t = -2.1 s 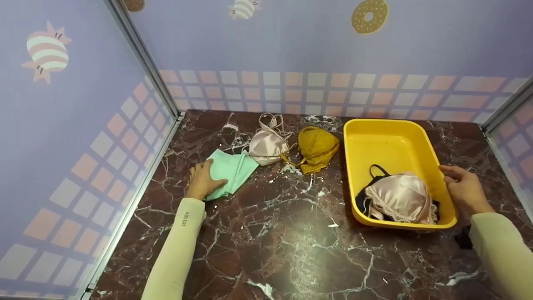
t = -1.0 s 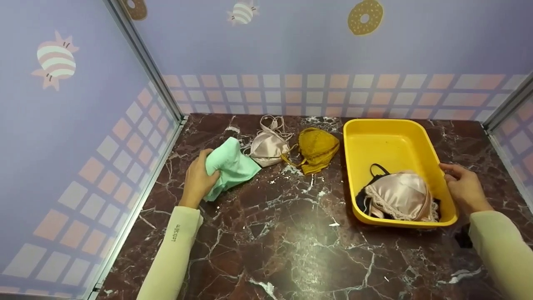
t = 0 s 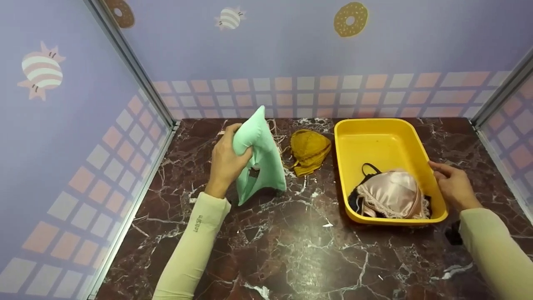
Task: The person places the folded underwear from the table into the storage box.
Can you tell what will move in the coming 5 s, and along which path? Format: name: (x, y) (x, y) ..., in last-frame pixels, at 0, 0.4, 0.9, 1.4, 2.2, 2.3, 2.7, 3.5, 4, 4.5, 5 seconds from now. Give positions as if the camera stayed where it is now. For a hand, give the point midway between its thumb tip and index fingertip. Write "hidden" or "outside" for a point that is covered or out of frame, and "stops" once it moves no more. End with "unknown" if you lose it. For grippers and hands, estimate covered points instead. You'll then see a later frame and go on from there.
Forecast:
mint green bra: (260, 152) (295, 131) (321, 121) (356, 106) (390, 115) (388, 124) (374, 154) stops
left hand: (244, 133) (279, 114) (309, 103) (345, 90) (380, 105) (378, 114) (364, 143) (353, 141) (314, 132) (277, 132) (262, 142)

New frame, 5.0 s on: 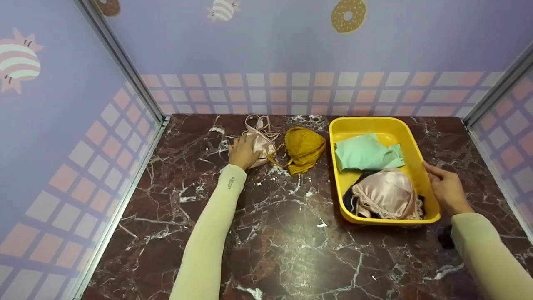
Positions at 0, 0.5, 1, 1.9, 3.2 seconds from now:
pale pink satin bra with thin straps: (258, 148) (258, 151) (257, 152) (246, 136) (302, 101)
left hand: (256, 140) (255, 145) (253, 148) (237, 135) (289, 105)

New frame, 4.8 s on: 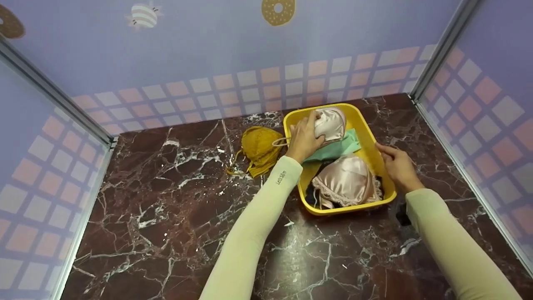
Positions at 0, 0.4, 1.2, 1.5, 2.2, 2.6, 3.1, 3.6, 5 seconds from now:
pale pink satin bra with thin straps: (328, 124) (324, 140) (280, 165) stops
mustard yellow bra: (261, 148) (261, 148) (261, 148) (261, 148) (253, 152) (250, 153) (250, 156) (243, 140) (294, 92)
left hand: (319, 123) (315, 135) (288, 135) (268, 134) (253, 138) (253, 143) (243, 146) (232, 129) (275, 93)
right hand: (375, 144) (375, 145) (377, 146) (372, 148) (361, 152) (356, 155) stops

